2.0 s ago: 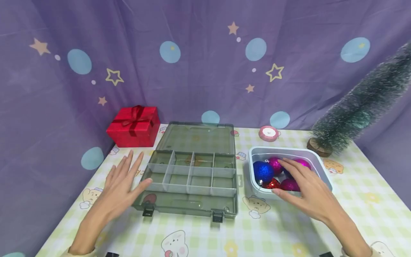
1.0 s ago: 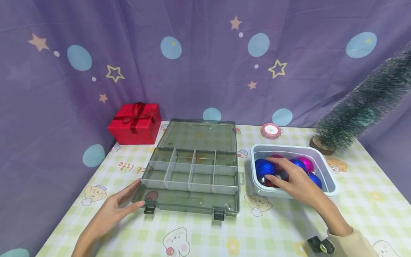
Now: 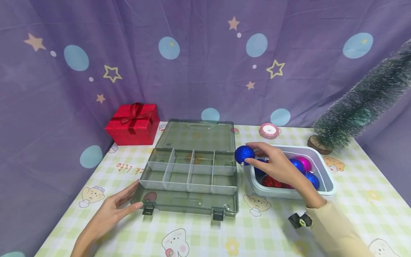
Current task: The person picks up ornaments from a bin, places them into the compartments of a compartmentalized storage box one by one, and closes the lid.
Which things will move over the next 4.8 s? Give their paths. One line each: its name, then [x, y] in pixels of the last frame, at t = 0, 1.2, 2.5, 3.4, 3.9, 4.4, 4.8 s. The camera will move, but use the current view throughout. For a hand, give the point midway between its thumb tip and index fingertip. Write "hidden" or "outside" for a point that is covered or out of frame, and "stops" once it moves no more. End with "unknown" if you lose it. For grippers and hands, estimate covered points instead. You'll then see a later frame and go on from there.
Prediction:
blue glitter ball ornament: [245, 156] [223, 161] stops
matte blue ball ornament: [296, 166] [296, 166] [296, 166] [294, 168] [290, 163] [276, 156] [259, 152]
right hand: [242, 153] [225, 152] [288, 157] [287, 164] [285, 161] [272, 154] [256, 150]

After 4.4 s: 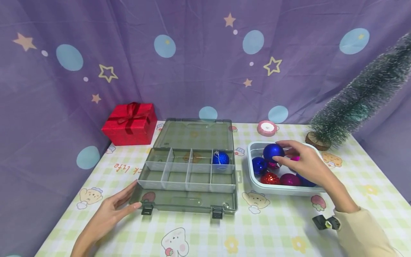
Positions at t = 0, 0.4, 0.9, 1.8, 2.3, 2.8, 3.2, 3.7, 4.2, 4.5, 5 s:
matte blue ball ornament: [274, 153] [257, 150] [233, 151] [208, 152] [207, 153] [203, 159] stops
right hand: [270, 152] [254, 148] [229, 149] [203, 150] [201, 151] [205, 151] [226, 153] [262, 153] [272, 157] [270, 157] [267, 160]

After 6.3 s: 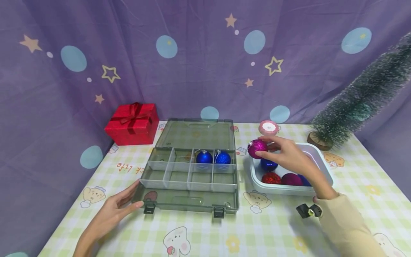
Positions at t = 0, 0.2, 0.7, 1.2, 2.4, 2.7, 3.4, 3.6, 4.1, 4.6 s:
magenta glitter ball ornament: [258, 148] [250, 148] [232, 147] [216, 146] [188, 146] [186, 147] [183, 158] stops
right hand: [253, 146] [246, 145] [227, 145] [211, 144] [182, 144] [180, 144] [190, 143] [199, 144] [229, 145] [254, 149]

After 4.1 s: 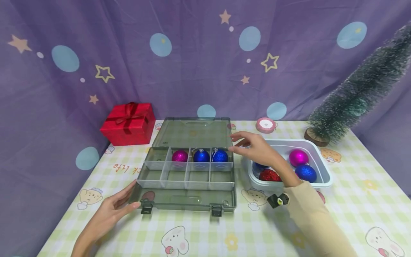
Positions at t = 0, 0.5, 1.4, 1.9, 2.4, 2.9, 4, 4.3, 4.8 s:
shiny blue ball ornament: [261, 163] [261, 163] [261, 160] [262, 159] [261, 151] [252, 143] [212, 138] [205, 138] [193, 139]
right hand: [225, 144] [251, 147] [258, 159] [258, 157] [259, 150] [252, 140] [210, 135] [202, 135] [189, 137]

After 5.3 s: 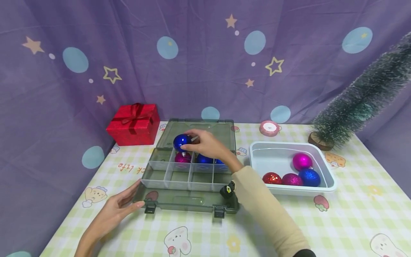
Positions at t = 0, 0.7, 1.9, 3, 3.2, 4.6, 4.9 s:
shiny blue ball ornament: [182, 143] [168, 146] [163, 157] stops
right hand: [178, 140] [164, 143] [166, 143] [230, 149] [240, 151] [267, 172] [267, 176]

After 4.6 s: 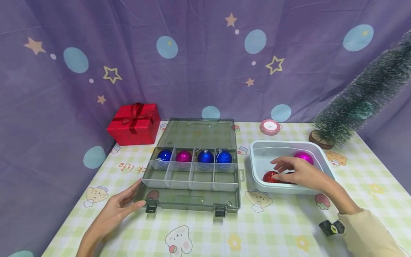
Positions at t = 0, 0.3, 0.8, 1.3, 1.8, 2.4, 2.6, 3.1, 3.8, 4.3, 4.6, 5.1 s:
red faceted ball ornament: [272, 178] [272, 177] [270, 175] [271, 166] [267, 159] [252, 153] [245, 153] [231, 156] [225, 174] stops
right hand: [268, 171] [267, 175] [266, 173] [268, 164] [264, 156] [249, 151] [242, 150] [228, 154] [225, 162] [239, 157] [257, 154] [281, 157]

